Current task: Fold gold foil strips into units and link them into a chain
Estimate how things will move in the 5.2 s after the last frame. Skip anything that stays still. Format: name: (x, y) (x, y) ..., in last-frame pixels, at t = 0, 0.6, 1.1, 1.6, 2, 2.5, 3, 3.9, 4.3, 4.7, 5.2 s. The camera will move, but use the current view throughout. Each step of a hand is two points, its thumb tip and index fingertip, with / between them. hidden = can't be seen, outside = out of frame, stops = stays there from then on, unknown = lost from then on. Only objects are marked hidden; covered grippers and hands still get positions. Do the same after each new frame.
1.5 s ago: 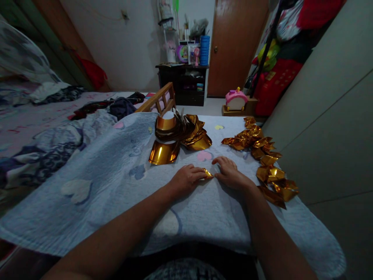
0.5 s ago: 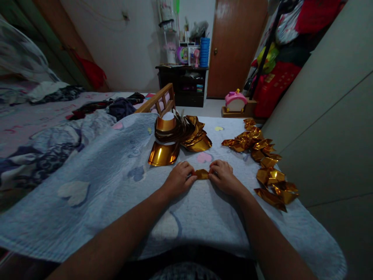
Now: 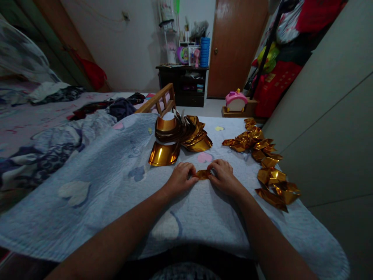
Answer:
small folded gold foil unit: (203, 174) (203, 170) stops
left hand: (197, 178)/(195, 177) (199, 170)/(198, 177) (198, 165)/(197, 171) (197, 163)/(196, 170) (196, 163)/(196, 170) (195, 163)/(195, 167) (195, 164)/(194, 165) (193, 162)/(191, 165) (194, 164)/(192, 166) stops
right hand: (210, 175)/(207, 172) (207, 172)/(208, 175) (208, 172)/(208, 177) (209, 169)/(209, 175) (209, 168)/(205, 169) (210, 169)/(203, 166) (209, 169)/(203, 165) (211, 166)/(207, 166) (212, 165)/(211, 168) (211, 168)/(211, 169) (210, 169)/(210, 169)

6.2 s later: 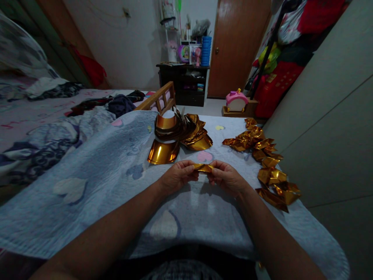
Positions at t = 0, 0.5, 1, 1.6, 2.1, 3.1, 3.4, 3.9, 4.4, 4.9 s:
left hand: (196, 167)/(196, 169) (193, 168)/(194, 168) (195, 167)/(195, 167) (194, 166)/(193, 165) (194, 167)/(196, 158) (195, 170)/(198, 165) (193, 169)/(197, 163) (195, 169)/(197, 162) (196, 168)/(196, 169) (194, 171)/(195, 162)

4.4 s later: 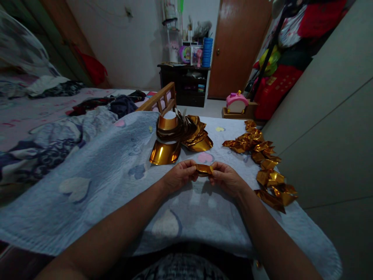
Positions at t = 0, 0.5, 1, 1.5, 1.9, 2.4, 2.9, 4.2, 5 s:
left hand: (197, 169)/(196, 170) (195, 172)/(196, 163) (195, 170)/(195, 162) (196, 170)/(195, 169) (196, 171)/(195, 170) (196, 172)/(196, 170) (197, 171)/(198, 172) (194, 169)/(197, 170) (190, 166)/(190, 152)
right hand: (212, 173)/(211, 172) (213, 172)/(212, 169) (212, 173)/(210, 170) (212, 175)/(212, 172) (213, 173)/(212, 171) (213, 172)/(212, 168) (216, 164)/(213, 161) (211, 170)/(211, 167) (238, 155)/(244, 151)

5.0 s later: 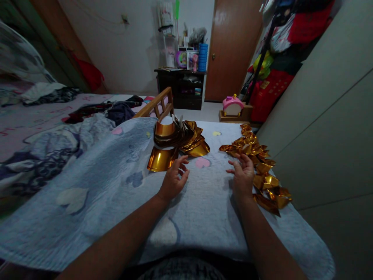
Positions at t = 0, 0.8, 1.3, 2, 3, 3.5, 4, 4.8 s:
gold foil sheet with white back: hidden hidden hidden hidden hidden (163, 159) (201, 171) (209, 163)
left hand: (187, 172)/(188, 158) (181, 170)/(183, 160) (179, 165)/(182, 160) (176, 166)/(176, 157) (169, 158)/(170, 167) (169, 160)/(169, 159) (194, 172)/(195, 170) (172, 160)/(173, 158)
right hand: (234, 160)/(240, 155) (233, 162)/(243, 160) (224, 164)/(228, 159) (219, 164)/(221, 162) (220, 166)/(220, 163) (220, 166)/(220, 163) (211, 175)/(209, 164) (218, 167)/(215, 162)

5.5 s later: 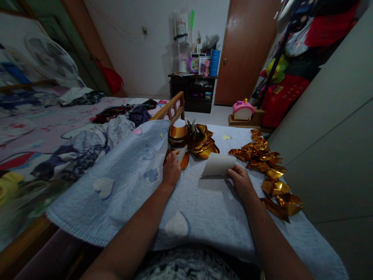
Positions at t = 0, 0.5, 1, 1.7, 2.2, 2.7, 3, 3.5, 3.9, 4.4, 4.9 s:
gold foil sheet with white back: (219, 165) (219, 165) (221, 164) (215, 177) (212, 180) (209, 172) (209, 173) (208, 182) stops
left hand: (179, 162)/(181, 155) (187, 167)/(186, 164) (181, 162)/(181, 164) (197, 177)/(202, 164) (199, 184)/(208, 179) (194, 178)/(204, 171) (196, 182)/(205, 179) (201, 179)/(203, 181) (201, 178)/(203, 178) (198, 175)/(200, 169) (199, 178)/(200, 172)
right hand: (227, 170)/(224, 165) (227, 170)/(224, 166) (230, 168)/(227, 163) (223, 173)/(222, 166) (220, 175)/(219, 170) (221, 184)/(213, 170) (218, 184)/(212, 181) (216, 182)/(216, 186) (215, 178)/(216, 180) (216, 180)/(215, 171) (216, 180)/(214, 171)

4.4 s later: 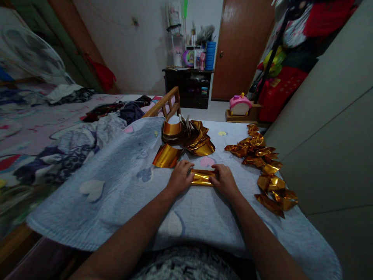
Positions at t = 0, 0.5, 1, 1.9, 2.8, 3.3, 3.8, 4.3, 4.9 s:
right hand: (212, 177)/(210, 168) (211, 177)/(210, 168) (211, 177)/(209, 167) (213, 175)/(211, 175) stops

